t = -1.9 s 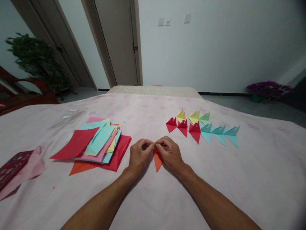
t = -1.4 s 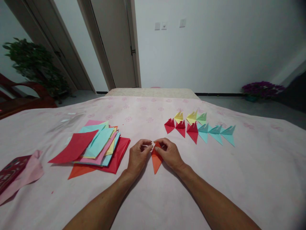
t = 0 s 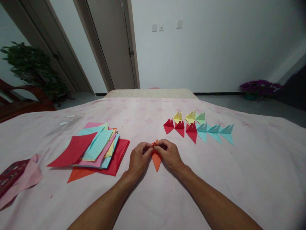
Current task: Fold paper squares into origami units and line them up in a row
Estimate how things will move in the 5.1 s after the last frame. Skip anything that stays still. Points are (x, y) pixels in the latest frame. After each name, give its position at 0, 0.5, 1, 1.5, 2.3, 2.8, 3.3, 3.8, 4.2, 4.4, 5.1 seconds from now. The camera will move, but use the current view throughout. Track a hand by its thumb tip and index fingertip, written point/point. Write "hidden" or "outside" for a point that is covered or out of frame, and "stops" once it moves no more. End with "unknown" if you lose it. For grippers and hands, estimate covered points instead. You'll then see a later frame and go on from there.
left hand: (153, 148)/(153, 148) (152, 148)/(152, 150) (152, 148)/(151, 149) (151, 147)/(151, 148) (152, 148)/(154, 149) (151, 148)/(152, 149) (152, 151)/(152, 151) (150, 147)/(150, 148) (150, 146)/(151, 148) (151, 145)/(151, 146) (151, 142)/(149, 148)

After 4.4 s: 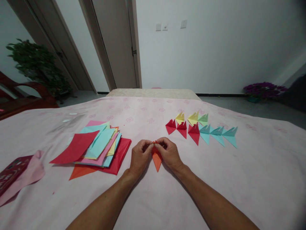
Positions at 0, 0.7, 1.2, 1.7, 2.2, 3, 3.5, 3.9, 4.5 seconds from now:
left hand: (153, 145)/(153, 146) (153, 142)/(152, 148) (153, 142)/(152, 148) (154, 143)/(152, 149) (153, 140)/(152, 147) (154, 144)/(153, 146) (159, 156)/(159, 145) stops
right hand: (156, 144)/(156, 145) (157, 146)/(156, 148) (156, 146)/(155, 147) (156, 146)/(155, 148) (157, 145)/(156, 148) (157, 145)/(156, 147) (160, 149)/(157, 146) (158, 145)/(158, 145) (158, 150)/(158, 145)

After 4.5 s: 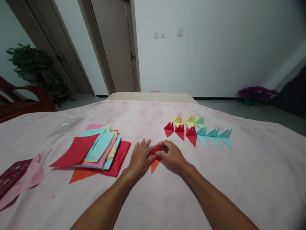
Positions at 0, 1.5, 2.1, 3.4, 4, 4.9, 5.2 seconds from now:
orange origami unit: (156, 157) (227, 144) (244, 143) (241, 140) stops
left hand: (156, 156)/(156, 146) (151, 162)/(150, 148) (151, 160)/(150, 149) (151, 159)/(150, 149) (150, 159)/(150, 150) (102, 155)/(108, 148) (100, 167)/(103, 160)
right hand: (156, 152)/(157, 147) (230, 142)/(226, 141) (244, 137)/(245, 137) (255, 148)/(252, 142) (193, 154)/(191, 155) (185, 157)/(182, 156) (185, 158)/(182, 156)

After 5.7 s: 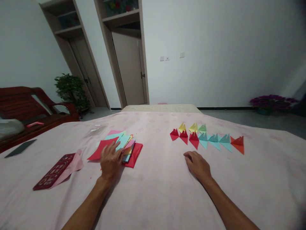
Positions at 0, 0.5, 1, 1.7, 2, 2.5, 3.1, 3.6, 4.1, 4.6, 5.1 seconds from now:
pink paper square: (123, 150) (161, 161) (161, 165) (161, 164) (163, 164) (169, 166) (168, 156) (167, 157) (168, 157) (170, 156) (167, 159)
left hand: (123, 151)/(125, 149) (166, 180)/(171, 178) (168, 170)/(166, 155) (151, 172)/(155, 166) (155, 178)/(157, 164) (157, 167)/(161, 165) (154, 159)/(153, 162) (154, 158)/(152, 161) (155, 159)/(153, 159) (156, 159)/(153, 159) (158, 161)/(155, 164)
right hand: (188, 157)/(186, 156) (193, 155)/(189, 152) (167, 167)/(165, 154) (177, 166)/(168, 160) (178, 164)/(172, 160) (185, 167)/(177, 164) (182, 157)/(185, 163) (183, 158)/(187, 163) (185, 159)/(189, 164) (186, 160)/(190, 164) (186, 162)/(188, 164)

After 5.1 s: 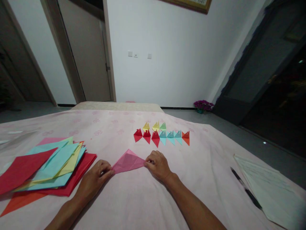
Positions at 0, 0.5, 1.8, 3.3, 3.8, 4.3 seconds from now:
left hand: (115, 170)/(111, 173) (113, 169)/(109, 174) (124, 172)/(127, 172) (119, 174)/(118, 158) (119, 174)/(116, 156) (118, 170)/(118, 154)
right hand: (146, 162)/(147, 164) (146, 163)/(148, 166) (147, 163)/(150, 165) (136, 177)/(136, 160) (144, 169)/(142, 163) (145, 167)/(141, 154)

